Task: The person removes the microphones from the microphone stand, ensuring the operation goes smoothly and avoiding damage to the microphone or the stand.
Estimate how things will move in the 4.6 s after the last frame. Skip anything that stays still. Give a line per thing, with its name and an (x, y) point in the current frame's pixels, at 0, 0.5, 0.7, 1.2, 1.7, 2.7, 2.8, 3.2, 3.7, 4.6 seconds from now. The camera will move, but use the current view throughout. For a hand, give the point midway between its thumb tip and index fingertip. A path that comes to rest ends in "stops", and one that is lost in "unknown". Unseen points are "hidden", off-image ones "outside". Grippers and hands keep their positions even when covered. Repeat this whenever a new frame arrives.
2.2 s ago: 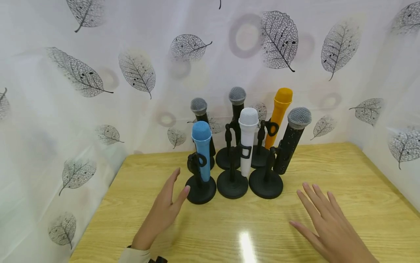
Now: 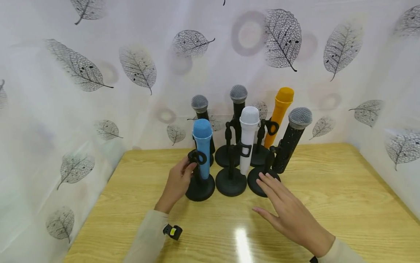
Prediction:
blue microphone: (203, 148) (205, 154) (206, 158) (212, 164) (219, 171) (237, 182) stops
black microphone stand with ring clip: (199, 178) (200, 185) (201, 189) (205, 197) (210, 203) (223, 214) stops
left hand: (196, 163) (197, 171) (198, 175) (203, 180) (210, 188) (226, 198) (226, 198) (225, 195) stops
right hand: (254, 196) (255, 196) (255, 196) (249, 192) (243, 189) (236, 184) stops

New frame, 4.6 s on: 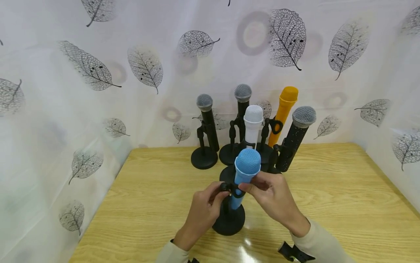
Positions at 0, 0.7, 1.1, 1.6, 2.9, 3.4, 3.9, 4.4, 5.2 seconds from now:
blue microphone: (243, 178) (244, 177) (245, 175) (246, 173) (258, 163) (267, 158) (273, 154) (298, 151) (322, 154)
black microphone stand with ring clip: (227, 210) (227, 209) (226, 210) (226, 211) (226, 210) (227, 210) (226, 210) (226, 209) (214, 203)
left hand: (229, 191) (229, 191) (229, 191) (228, 190) (228, 191) (229, 191) (228, 191) (228, 191) (214, 187)
right hand: (240, 183) (241, 182) (242, 180) (243, 179) (254, 170) (262, 164) (266, 158) (290, 155) (321, 157)

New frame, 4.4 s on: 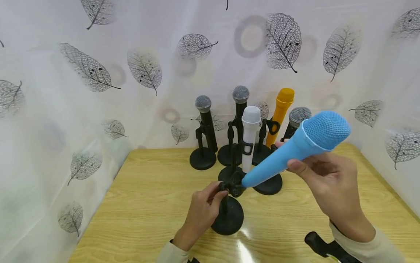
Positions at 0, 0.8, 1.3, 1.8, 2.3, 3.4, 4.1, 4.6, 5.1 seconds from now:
blue microphone: (294, 150) (315, 152) (322, 157) (322, 161) (316, 169) (308, 189) (304, 191) stops
black microphone stand with ring clip: (225, 208) (213, 203) (201, 197) (191, 193) (182, 187) (171, 179) (166, 174) stops
left hand: (227, 190) (213, 186) (199, 182) (187, 177) (177, 171) (165, 163) (158, 158) (158, 157) (158, 176)
right hand: (287, 153) (317, 155) (328, 156) (325, 157) (320, 160) (306, 174) (302, 178) stops

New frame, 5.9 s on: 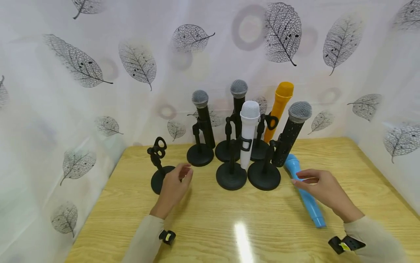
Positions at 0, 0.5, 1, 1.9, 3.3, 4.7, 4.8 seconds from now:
black microphone with silver mesh head: (205, 120) (205, 120) (205, 120) (205, 120) (206, 136) (213, 159) (214, 160)
black microphone stand with cup clip: (198, 145) (198, 145) (198, 145) (199, 145) (199, 162) (203, 188) (204, 190)
left hand: (192, 169) (193, 143) (188, 126) (197, 125) (199, 141) (203, 167) (204, 168)
right hand: (294, 179) (273, 195) (263, 199) (260, 202) (263, 201) (260, 197) (259, 196)

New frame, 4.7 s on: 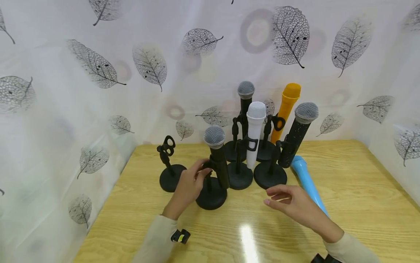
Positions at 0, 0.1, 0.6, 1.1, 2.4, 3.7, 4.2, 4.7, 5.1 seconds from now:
black microphone with silver mesh head: (219, 158) (221, 159) (226, 165) (233, 168) (250, 173) (254, 174) (256, 172) (262, 169) (265, 166)
black microphone stand with cup clip: (209, 186) (210, 188) (215, 193) (221, 197) (233, 201) stops
left hand: (209, 166) (210, 167) (217, 173) (223, 177) (237, 181) stops
right hand: (265, 197) (265, 195) (261, 187) (253, 179) (245, 173) (249, 176) (252, 176) (258, 173) (263, 170)

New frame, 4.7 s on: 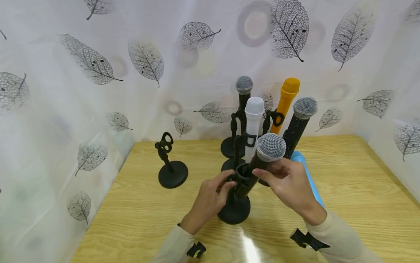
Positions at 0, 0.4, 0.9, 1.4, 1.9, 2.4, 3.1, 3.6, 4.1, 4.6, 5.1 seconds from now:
black microphone with silver mesh head: (259, 165) (263, 163) (266, 160) (272, 155) (319, 139) (331, 142) (333, 148) (337, 154) (336, 161) (333, 170) (333, 180)
black microphone stand with cup clip: (234, 199) (233, 199) (233, 199) (233, 199) (234, 198) (233, 199) (214, 198) (198, 198) (185, 197) (174, 197) (168, 196)
left hand: (236, 179) (236, 179) (236, 179) (236, 180) (236, 179) (235, 180) (213, 181) (194, 180) (180, 181) (168, 181) (160, 180)
right hand: (256, 170) (260, 167) (264, 165) (270, 160) (313, 141) (327, 143) (335, 143) (340, 142) (340, 145) (332, 151) (329, 161)

